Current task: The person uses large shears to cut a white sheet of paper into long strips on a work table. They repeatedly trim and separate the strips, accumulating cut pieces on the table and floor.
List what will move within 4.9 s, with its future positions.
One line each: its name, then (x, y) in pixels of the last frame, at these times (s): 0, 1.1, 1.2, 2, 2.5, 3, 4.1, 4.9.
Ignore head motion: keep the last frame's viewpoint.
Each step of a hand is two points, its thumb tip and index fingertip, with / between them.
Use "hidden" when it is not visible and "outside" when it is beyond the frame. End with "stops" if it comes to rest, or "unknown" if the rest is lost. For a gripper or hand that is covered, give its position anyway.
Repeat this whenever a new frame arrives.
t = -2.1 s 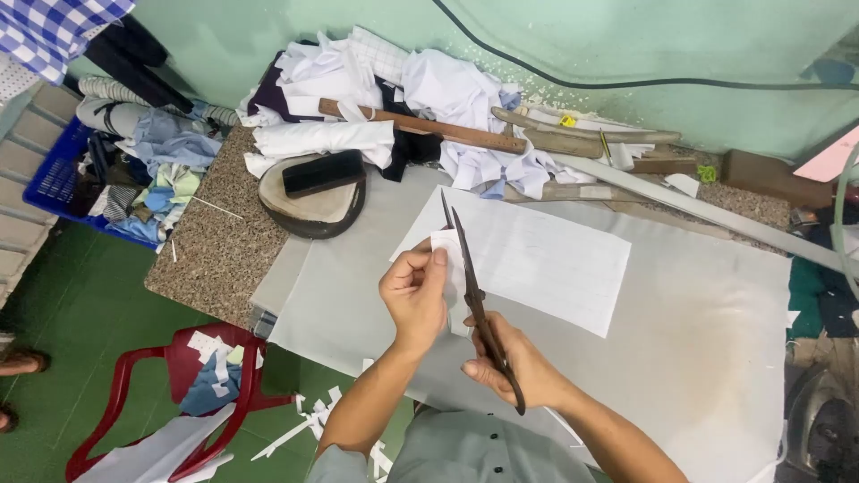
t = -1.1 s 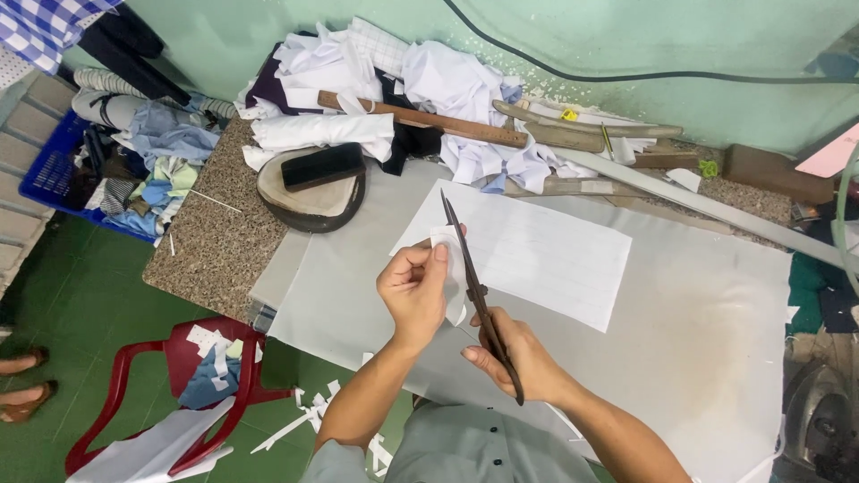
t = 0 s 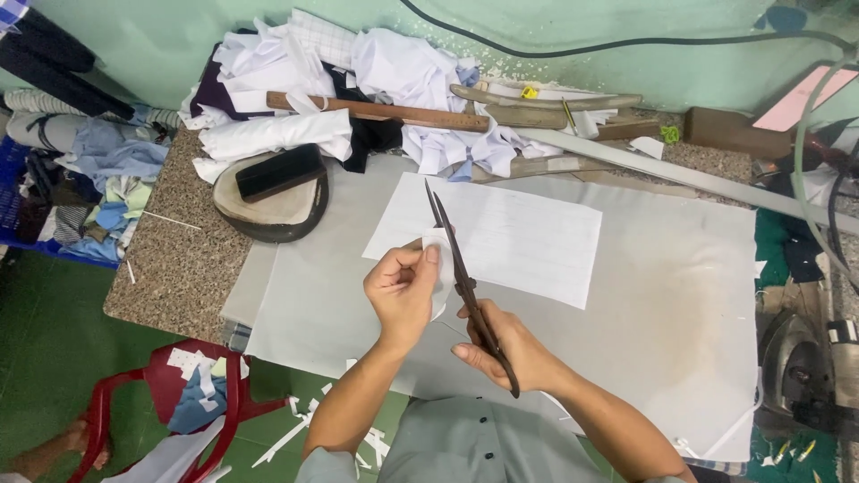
long thin white paper offcut: hidden (550, 400) (550, 400) (550, 398) (550, 398) (498, 361) stops
left hand: (431, 250)/(427, 274) (444, 247)/(443, 255) (443, 248)/(444, 257) (440, 248)/(438, 256) (438, 249)/(435, 255) (434, 247)/(434, 253) (435, 251)/(435, 253) (429, 256)/(428, 256)
right hand: (456, 350)/(461, 321) (463, 348)/(467, 321) (463, 346)/(467, 321) (467, 344)/(470, 324) (468, 343)/(473, 324) (475, 337)/(478, 322) (486, 338)/(488, 323) (486, 339)/(488, 325)

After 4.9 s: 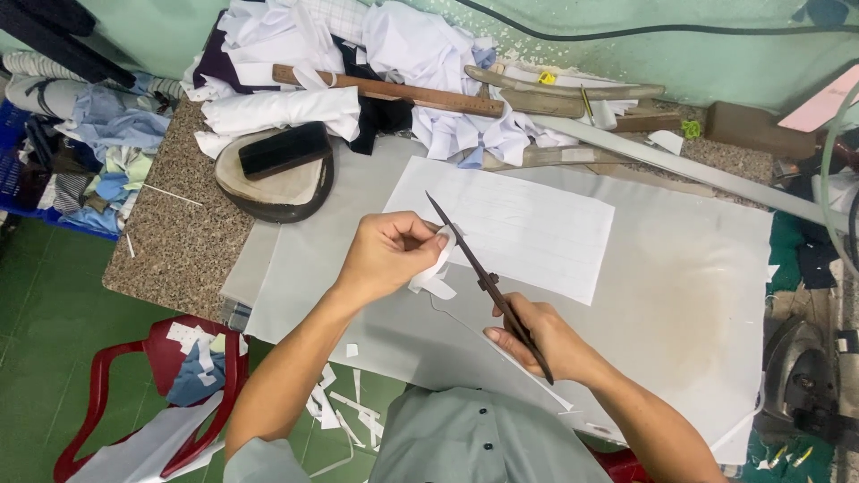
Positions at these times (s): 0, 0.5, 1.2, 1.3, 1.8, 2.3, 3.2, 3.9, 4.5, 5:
large dark tailor's shears: (487, 282) (478, 255) (391, 220) (350, 203) (298, 235) (477, 228) (502, 285) (505, 297) (549, 384) (525, 373)
folded white paper strip: (436, 263) (411, 276) (444, 323) (427, 307) (356, 313) (400, 320) stops
long thin white paper offcut: (497, 349) (503, 354) (503, 354) (503, 354) (503, 354) (486, 341) (583, 431) stops
left hand: (437, 246)/(436, 247) (411, 251)/(415, 260) (494, 348)/(496, 341) (504, 352)/(510, 348) (469, 363)/(479, 368) (441, 276)/(409, 263) (452, 350)/(416, 325) (475, 367)/(448, 335) stops
right hand: (491, 334)/(494, 320) (466, 317)/(476, 287) (394, 290)/(400, 255) (355, 265)/(365, 230) (310, 287)/(315, 257) (483, 267)/(492, 254) (514, 321)/(523, 305) (517, 335)/(527, 323) (570, 412)/(574, 415) (543, 406)/(547, 404)

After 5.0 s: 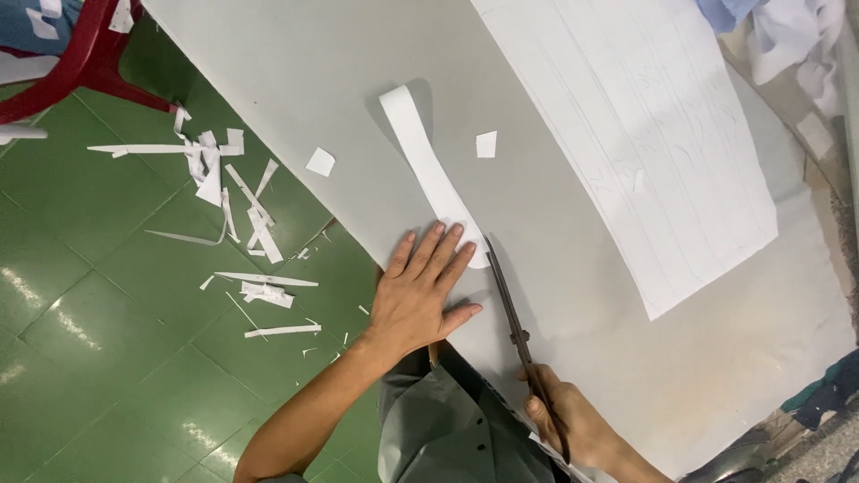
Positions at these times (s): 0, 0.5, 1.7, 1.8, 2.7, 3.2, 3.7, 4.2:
large dark tailor's shears: (519, 338) (520, 335) (528, 333) (528, 333) (531, 334) (535, 326) (517, 199) (511, 196)
right hand: (527, 399)/(514, 381) (524, 396)/(518, 382) (537, 396)/(529, 384) (536, 395)/(530, 385) (537, 396)/(534, 387) (541, 392)/(537, 378) (493, 258)/(521, 250) (485, 258)/(519, 247)

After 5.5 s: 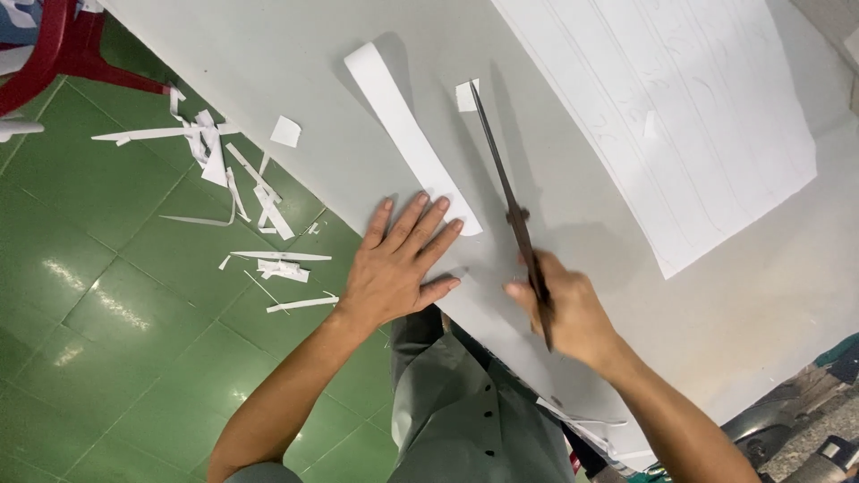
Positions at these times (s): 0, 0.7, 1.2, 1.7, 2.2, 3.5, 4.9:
large dark tailor's shears: (517, 216) (521, 328) (516, 319) (517, 320) (524, 320) (526, 314) (526, 302)
right hand: (504, 286)/(519, 269) (532, 395)/(516, 376) (516, 381)/(512, 364) (521, 381)/(517, 370) (529, 381)/(523, 369) (531, 376)/(531, 367) (531, 363)/(533, 351)

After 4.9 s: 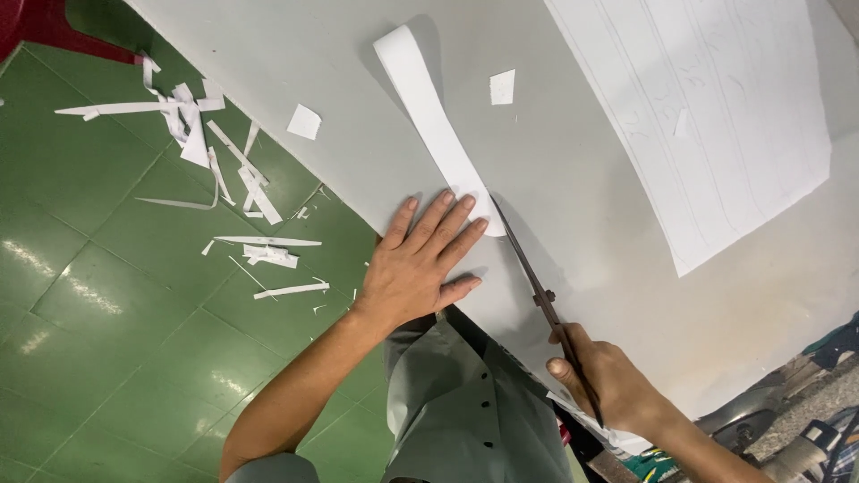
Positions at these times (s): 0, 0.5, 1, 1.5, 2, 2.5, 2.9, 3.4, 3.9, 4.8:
large dark tailor's shears: (544, 299) (540, 327) (535, 326) (536, 324) (598, 306) (690, 209) outside hidden hidden outside
folded white paper strip: (438, 133) (438, 133) (438, 133) (438, 133) (438, 133) (412, 121) outside (566, 233) hidden hidden
left hand: (484, 277)/(487, 217) (484, 276)/(491, 220) (483, 278)/(491, 221) (484, 278)/(491, 221) (480, 224)/(496, 176) (455, 148)/(439, 140) unknown
right hand: (552, 363)/(549, 348) (550, 390)/(532, 371) (537, 388)/(528, 376) (539, 387)/(533, 373) (576, 375)/(578, 347) (582, 304)/(615, 265) (479, 256)/(618, 134) unknown

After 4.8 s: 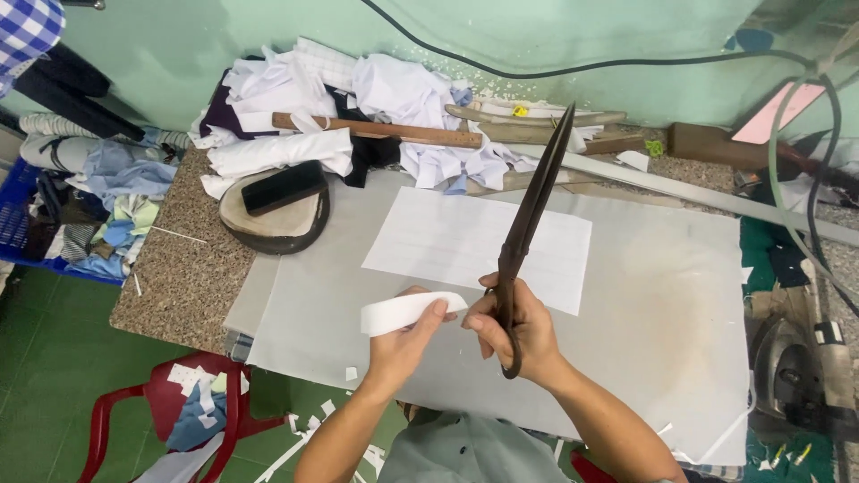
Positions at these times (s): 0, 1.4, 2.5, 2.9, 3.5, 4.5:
large dark tailor's shears: (514, 251) (496, 295) stops
folded white paper strip: (407, 310) (427, 257) stops
left hand: (443, 301)/(448, 312) (460, 249)/(461, 247) (456, 250)/(455, 248) stops
right hand: (473, 317)/(482, 291) (482, 366)/(483, 324) (487, 362)/(489, 331) (489, 360)/(491, 332) stops

